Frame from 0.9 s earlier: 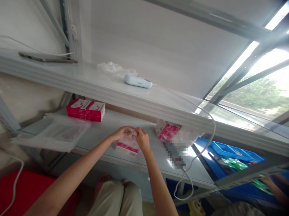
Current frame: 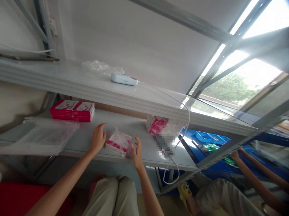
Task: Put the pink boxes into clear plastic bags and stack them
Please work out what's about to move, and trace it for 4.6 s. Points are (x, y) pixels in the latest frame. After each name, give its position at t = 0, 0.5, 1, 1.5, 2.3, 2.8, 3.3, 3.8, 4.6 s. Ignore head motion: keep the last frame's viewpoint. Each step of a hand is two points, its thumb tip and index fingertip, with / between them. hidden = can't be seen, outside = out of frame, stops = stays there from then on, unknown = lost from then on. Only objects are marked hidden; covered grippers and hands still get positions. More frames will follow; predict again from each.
pink boxes in a tied clear bag: (119, 144) (126, 137) (144, 127) (144, 128) (142, 126) stops
clear plastic bag: hidden hidden hidden hidden hidden hidden (43, 139) (40, 139) (53, 135)
left hand: (104, 134)/(106, 130) (126, 146)/(121, 142) (138, 132)/(137, 129) (137, 129)/(136, 127) (133, 134)/(136, 131) (42, 156)/(44, 144) (33, 155)/(42, 152) (46, 144)/(51, 142) (85, 131)/(88, 130)
right hand: (131, 146)/(132, 138) (135, 141)/(136, 135) (149, 133)/(152, 131) (148, 135)/(150, 130) (148, 140)/(150, 132) (135, 145)/(136, 139) (135, 146)/(137, 140) (135, 146)/(137, 141) (136, 144)/(137, 139)

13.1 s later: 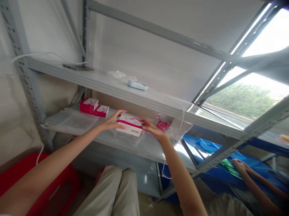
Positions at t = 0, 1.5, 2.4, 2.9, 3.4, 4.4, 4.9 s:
small stack of pink boxes: (130, 124) (132, 123) (130, 133) stops
clear plastic bag: (129, 140) (132, 134) (125, 126) (129, 125) (127, 130) (125, 136) (126, 136)
left hand: (126, 129)/(127, 112) (123, 128)/(123, 128) (116, 121)/(118, 120) (118, 112)/(120, 113) (129, 113)/(128, 114) (139, 125)/(139, 125) (135, 130)/(136, 125)
right hand: (142, 127)/(139, 116) (138, 128)/(139, 123) (138, 131)/(135, 121) (145, 120)/(144, 121) (141, 118)/(141, 119) (132, 125)/(130, 127) (136, 123)/(132, 128)

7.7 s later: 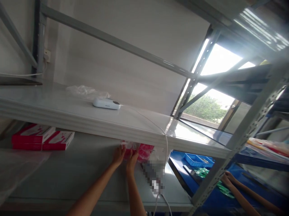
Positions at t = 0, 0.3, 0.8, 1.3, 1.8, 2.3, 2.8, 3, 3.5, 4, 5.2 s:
small stack of pink boxes: (130, 151) (130, 152) (130, 153) (128, 153) (126, 156) stops
clear plastic bag: (130, 148) (130, 150) (130, 151) (128, 151) (125, 154) stops
clear plastic bag: hidden hidden hidden hidden outside outside outside (62, 175) (108, 177) (102, 182) (94, 187)
pile of clear plastic bags: (18, 168) (18, 168) (18, 168) (18, 168) (18, 168) (18, 168) (18, 168) (18, 168) (18, 168) outside outside
right hand: (133, 152)/(136, 148) (133, 156)/(137, 151) (131, 157)/(135, 151) (126, 164)/(130, 158) (110, 192)/(110, 179) (110, 196)/(111, 182) (108, 195)/(110, 183) (106, 188)/(108, 179) (119, 182)/(121, 175) (116, 184)/(118, 178) (109, 182)/(114, 168)

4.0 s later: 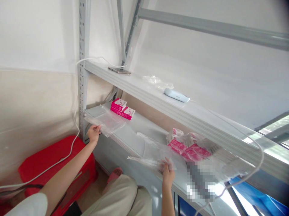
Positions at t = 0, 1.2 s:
left hand: (100, 125)/(98, 127) (110, 129)/(107, 126)
right hand: (166, 162)/(165, 158) (163, 157)/(168, 149)

